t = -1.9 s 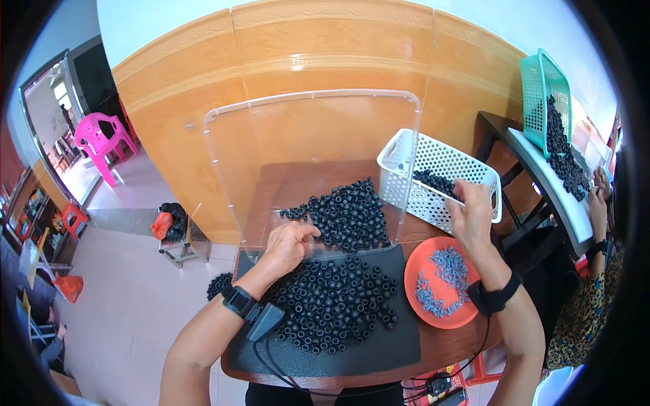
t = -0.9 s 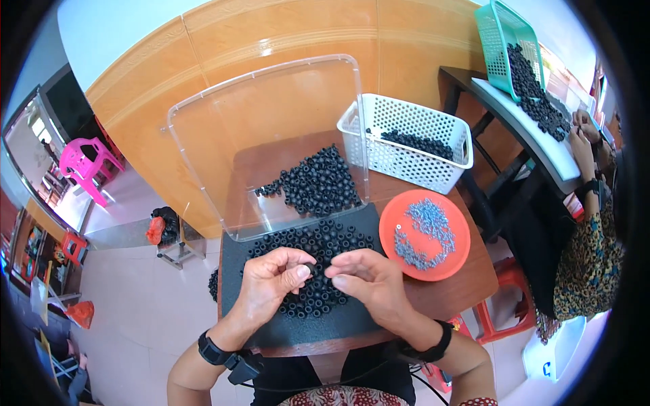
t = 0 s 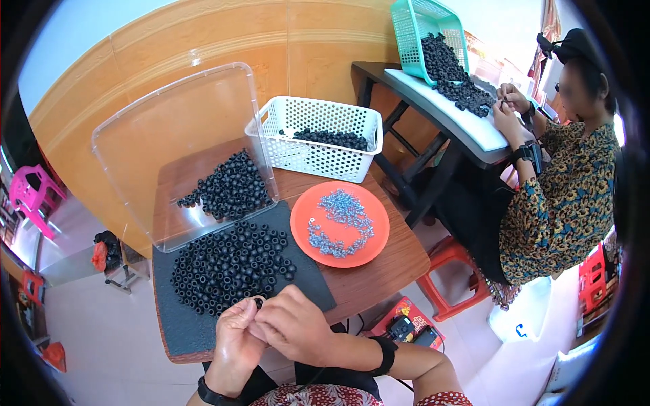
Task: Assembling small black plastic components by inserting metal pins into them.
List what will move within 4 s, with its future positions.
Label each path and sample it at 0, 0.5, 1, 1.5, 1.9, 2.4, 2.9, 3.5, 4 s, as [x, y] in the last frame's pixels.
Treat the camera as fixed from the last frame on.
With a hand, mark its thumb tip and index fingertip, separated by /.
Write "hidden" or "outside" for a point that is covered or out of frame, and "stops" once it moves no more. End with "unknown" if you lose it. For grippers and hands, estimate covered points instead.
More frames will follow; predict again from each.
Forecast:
black plastic socket: [258, 302] [273, 313] [287, 320] [290, 321] [289, 321] [289, 321] [290, 322] [292, 322] hidden
left hand: [248, 300]/[259, 302] [260, 308]/[277, 313] [276, 314]/[290, 318] [280, 317]/[293, 321] unknown
right hand: [262, 323]/[263, 316] [352, 254]/[343, 248] [366, 238]/[359, 234] [360, 242]/[354, 236] [366, 246]/[359, 243] [362, 240]/[358, 235] [359, 241]/[356, 237] [371, 232]/[368, 230] [356, 241]/[355, 236]

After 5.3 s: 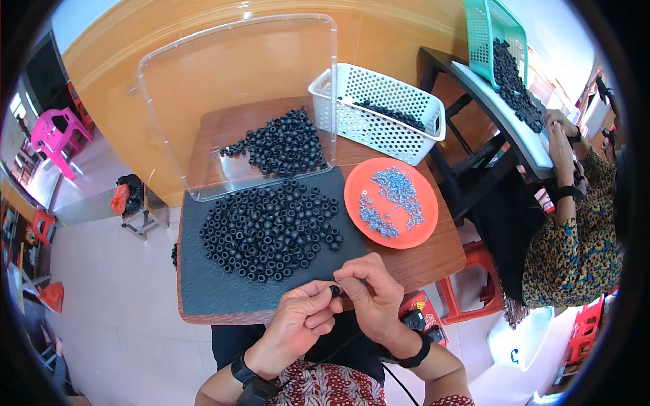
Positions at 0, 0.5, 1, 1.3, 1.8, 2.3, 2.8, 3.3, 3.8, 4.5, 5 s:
black plastic socket: [334, 290] [325, 292] [311, 275] [306, 267] [311, 275] [317, 281] [325, 289] stops
small black plastic cap: hidden hidden [308, 296] [309, 290] [317, 290] [325, 289] [333, 289] hidden hidden hidden hidden
left hand: [325, 285]/[336, 289] [315, 287]/[327, 293] [300, 271]/[317, 274] [296, 264]/[316, 267] [301, 273]/[317, 273] [302, 279]/[319, 276] [313, 290]/[325, 282] [318, 290]/[324, 281] [322, 292]/[329, 281] [322, 287]/[328, 284] [317, 292]/[330, 286]
right hand: [344, 278]/[343, 273] [331, 288]/[334, 285] [343, 295]/[338, 280] [319, 301]/[315, 287] [310, 304]/[303, 286] [323, 308]/[322, 298] [338, 293]/[340, 283] [334, 292]/[331, 282] [337, 292]/[332, 281] [324, 302]/[324, 277] [330, 299]/[332, 275]

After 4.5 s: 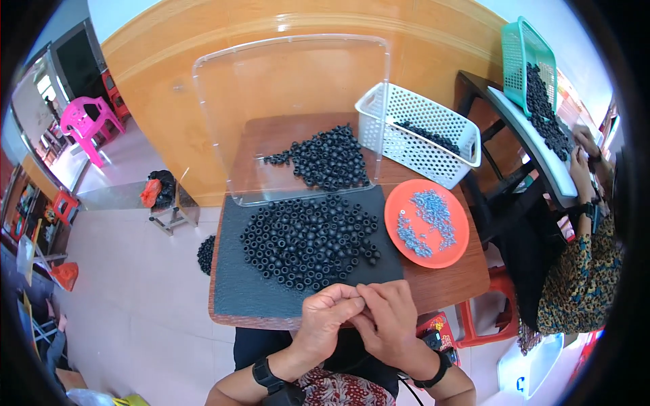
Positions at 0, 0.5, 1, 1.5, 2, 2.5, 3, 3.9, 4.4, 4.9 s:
black plastic socket: [360, 301] [361, 302] [430, 206] [465, 136] hidden hidden hidden hidden hidden hidden
black plastic socket: hidden hidden hidden hidden hidden hidden hidden [336, 279] [343, 292] [346, 297]
left hand: [357, 298]/[363, 295] [352, 302]/[363, 298] [356, 303]/[367, 300] [277, 208]/[278, 202] [268, 170]/[273, 159] [273, 176]/[267, 172] [266, 182]/[260, 176] [328, 278]/[338, 266] [335, 293]/[342, 281] [345, 300]/[346, 284]
right hand: [357, 313]/[361, 289] [362, 310]/[369, 287] [361, 311]/[368, 295] [461, 146]/[469, 124] [449, 183]/[451, 170] [440, 235]/[440, 228] [433, 238]/[429, 232] [416, 264]/[422, 257] [365, 301]/[368, 293] [359, 306]/[361, 298]

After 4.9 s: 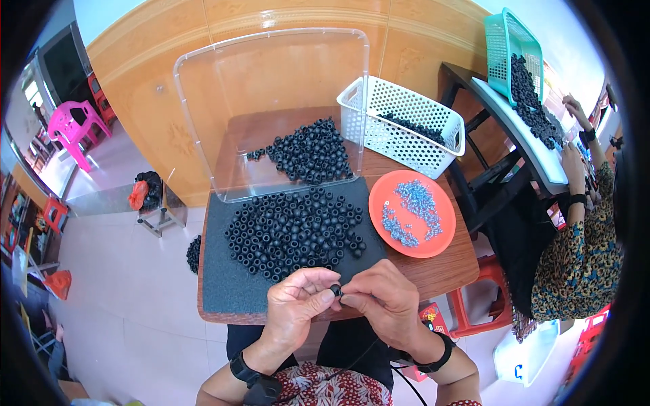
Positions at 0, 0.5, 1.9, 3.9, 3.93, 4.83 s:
black plastic socket: [335, 289] [341, 306] [319, 298] [320, 291] [322, 293] [334, 299]
left hand: [333, 292]/[334, 276] [340, 311]/[340, 290] [310, 296]/[323, 293] [315, 294]/[323, 284] [317, 295]/[325, 285] [333, 303]/[336, 293]
right hand: [349, 298]/[350, 289] [347, 307]/[350, 301] outside [337, 284]/[332, 273] [338, 288]/[334, 276] [347, 302]/[344, 292]

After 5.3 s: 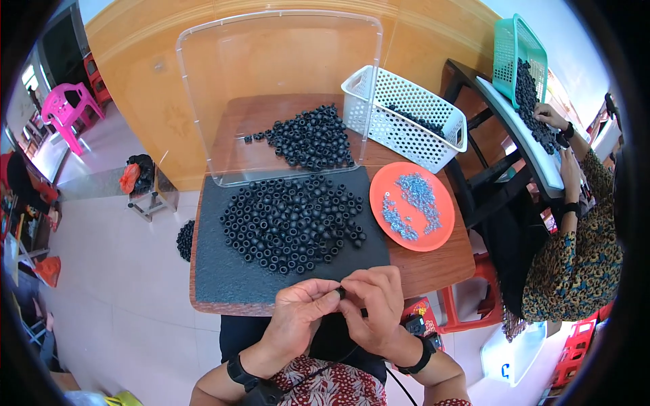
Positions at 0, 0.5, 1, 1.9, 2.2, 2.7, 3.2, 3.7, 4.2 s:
black plastic socket: [340, 292] [384, 247] [419, 202] hidden hidden hidden hidden hidden hidden
black plastic socket: hidden hidden hidden hidden hidden [305, 229] [342, 297] [343, 299] [345, 304]
left hand: [336, 294]/[342, 285] [345, 300]/[351, 293] [325, 272]/[332, 267] [290, 177]/[292, 164] [277, 164]/[276, 161] [311, 224]/[306, 225] [340, 297]/[345, 291] [341, 299]/[347, 294] [343, 302]/[346, 300]
right hand: [347, 298]/[349, 282] [343, 304]/[350, 292] [417, 213]/[427, 200] [422, 199]/[422, 194] [423, 212]/[424, 206] [422, 230]/[416, 222] [421, 238]/[419, 231] [429, 225]/[428, 222] [431, 234]/[425, 226]

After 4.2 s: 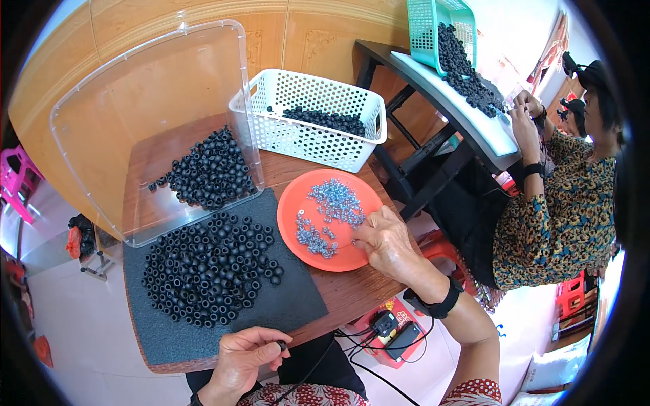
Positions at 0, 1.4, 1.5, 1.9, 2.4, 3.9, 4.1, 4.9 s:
black plastic socket: [281, 345] [281, 332] [281, 328] [272, 329] [266, 333] [262, 331] [263, 333] [256, 329]
small metal pin: hidden hidden [326, 273] [278, 330] [271, 334] hidden hidden hidden
left hand: [276, 345]/[283, 339] [275, 333]/[284, 324] [274, 328]/[283, 319] [264, 331]/[273, 319] [270, 338]/[265, 322] [258, 336]/[264, 325] [260, 336]/[267, 326] [254, 333]/[259, 322]
right hand: [365, 242]/[356, 236] [347, 257]/[349, 251] [333, 280]/[336, 272] [285, 336]/[287, 326] [280, 337]/[279, 330] [209, 210]/[195, 209] [202, 202]/[192, 201] [205, 229]/[206, 227]

